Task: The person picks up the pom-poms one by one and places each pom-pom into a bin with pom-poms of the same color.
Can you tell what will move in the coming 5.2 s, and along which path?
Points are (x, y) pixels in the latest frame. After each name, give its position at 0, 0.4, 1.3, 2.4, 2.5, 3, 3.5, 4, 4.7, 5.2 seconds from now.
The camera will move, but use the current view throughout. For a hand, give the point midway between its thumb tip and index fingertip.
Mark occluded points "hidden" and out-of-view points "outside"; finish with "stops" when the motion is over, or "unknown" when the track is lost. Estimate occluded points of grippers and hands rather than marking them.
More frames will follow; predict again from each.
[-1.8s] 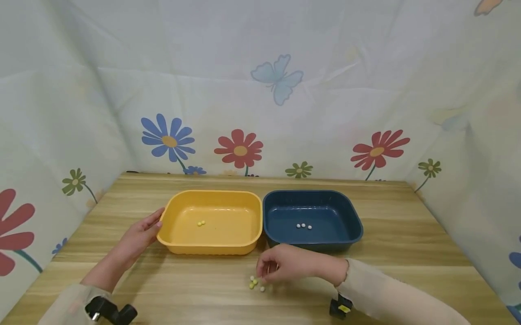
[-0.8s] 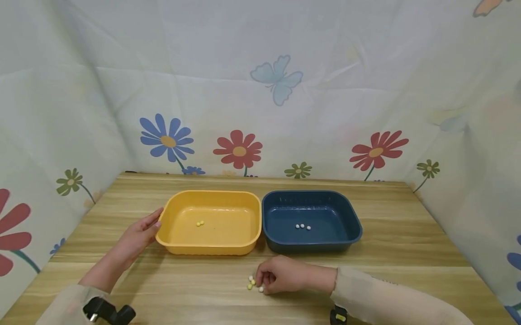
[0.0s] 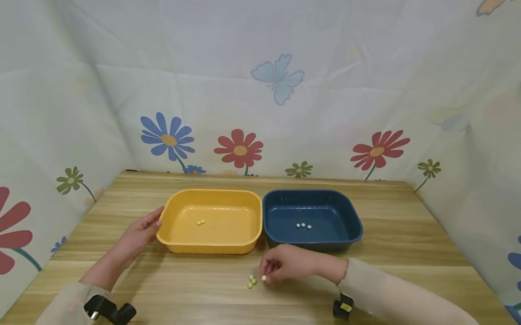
small white pom-pom: (264, 278) (269, 250) (285, 205) (305, 212) (306, 213) (308, 217) stops
right hand: (261, 277) (264, 249) (280, 206) (299, 212) (301, 213) (303, 217) (303, 218) (301, 214) (282, 215) (259, 264)

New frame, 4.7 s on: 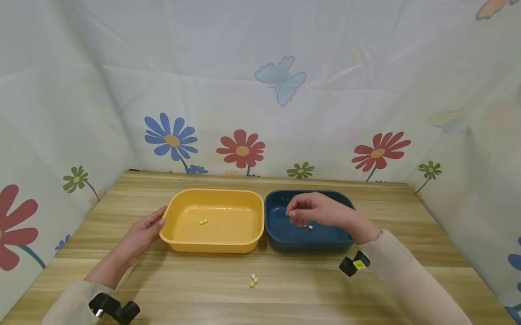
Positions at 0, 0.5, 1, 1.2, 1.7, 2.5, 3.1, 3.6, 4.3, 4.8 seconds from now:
small yellow pom-pom: (252, 284) (252, 284) (252, 284) (252, 284) (255, 286) (255, 272) (252, 238) (240, 202) (220, 195) (217, 207)
right hand: (283, 215) (261, 262) (251, 281) (250, 283) (253, 284) (251, 275) (246, 240) (234, 206) (217, 196) (213, 207)

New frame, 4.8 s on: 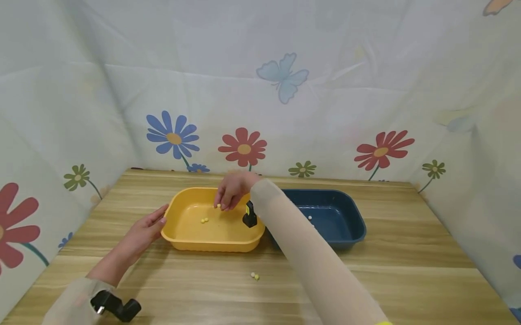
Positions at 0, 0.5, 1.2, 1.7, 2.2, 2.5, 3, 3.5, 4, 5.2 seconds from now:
small yellow pom-pom: (219, 206) (218, 213) (217, 222) stops
small yellow pom-pom: (256, 277) (256, 277) (256, 277) (256, 277) (256, 277) (256, 277) (256, 277) (257, 278) (259, 278) (237, 214)
right hand: (215, 206) (215, 214) (214, 220) (210, 206) (227, 220) (243, 250) (254, 275) (254, 274) (255, 276) (234, 215)

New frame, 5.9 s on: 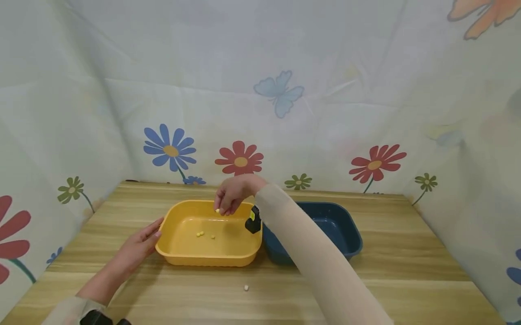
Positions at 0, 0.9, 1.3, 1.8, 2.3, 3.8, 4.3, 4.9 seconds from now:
small yellow pom-pom: (218, 210) (219, 231) (219, 235) (220, 239) stops
small white pom-pom: (246, 287) (246, 287) (246, 287) (246, 287) (246, 287) (246, 286) (252, 289) (298, 262)
right hand: (214, 211) (216, 230) (217, 233) (215, 229) (216, 207) (245, 282) (248, 287) (293, 263)

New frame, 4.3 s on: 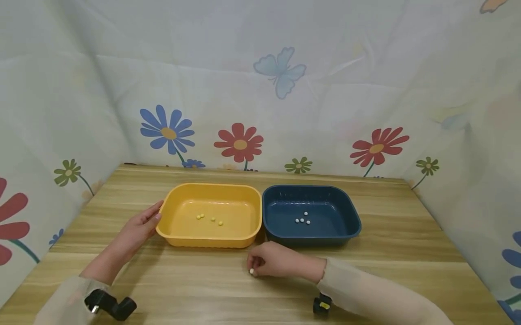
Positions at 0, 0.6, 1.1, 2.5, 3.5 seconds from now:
small white pom-pom: (252, 271) (297, 246) (315, 212) (318, 213) (316, 218)
right hand: (247, 269) (292, 246) (309, 213) stops

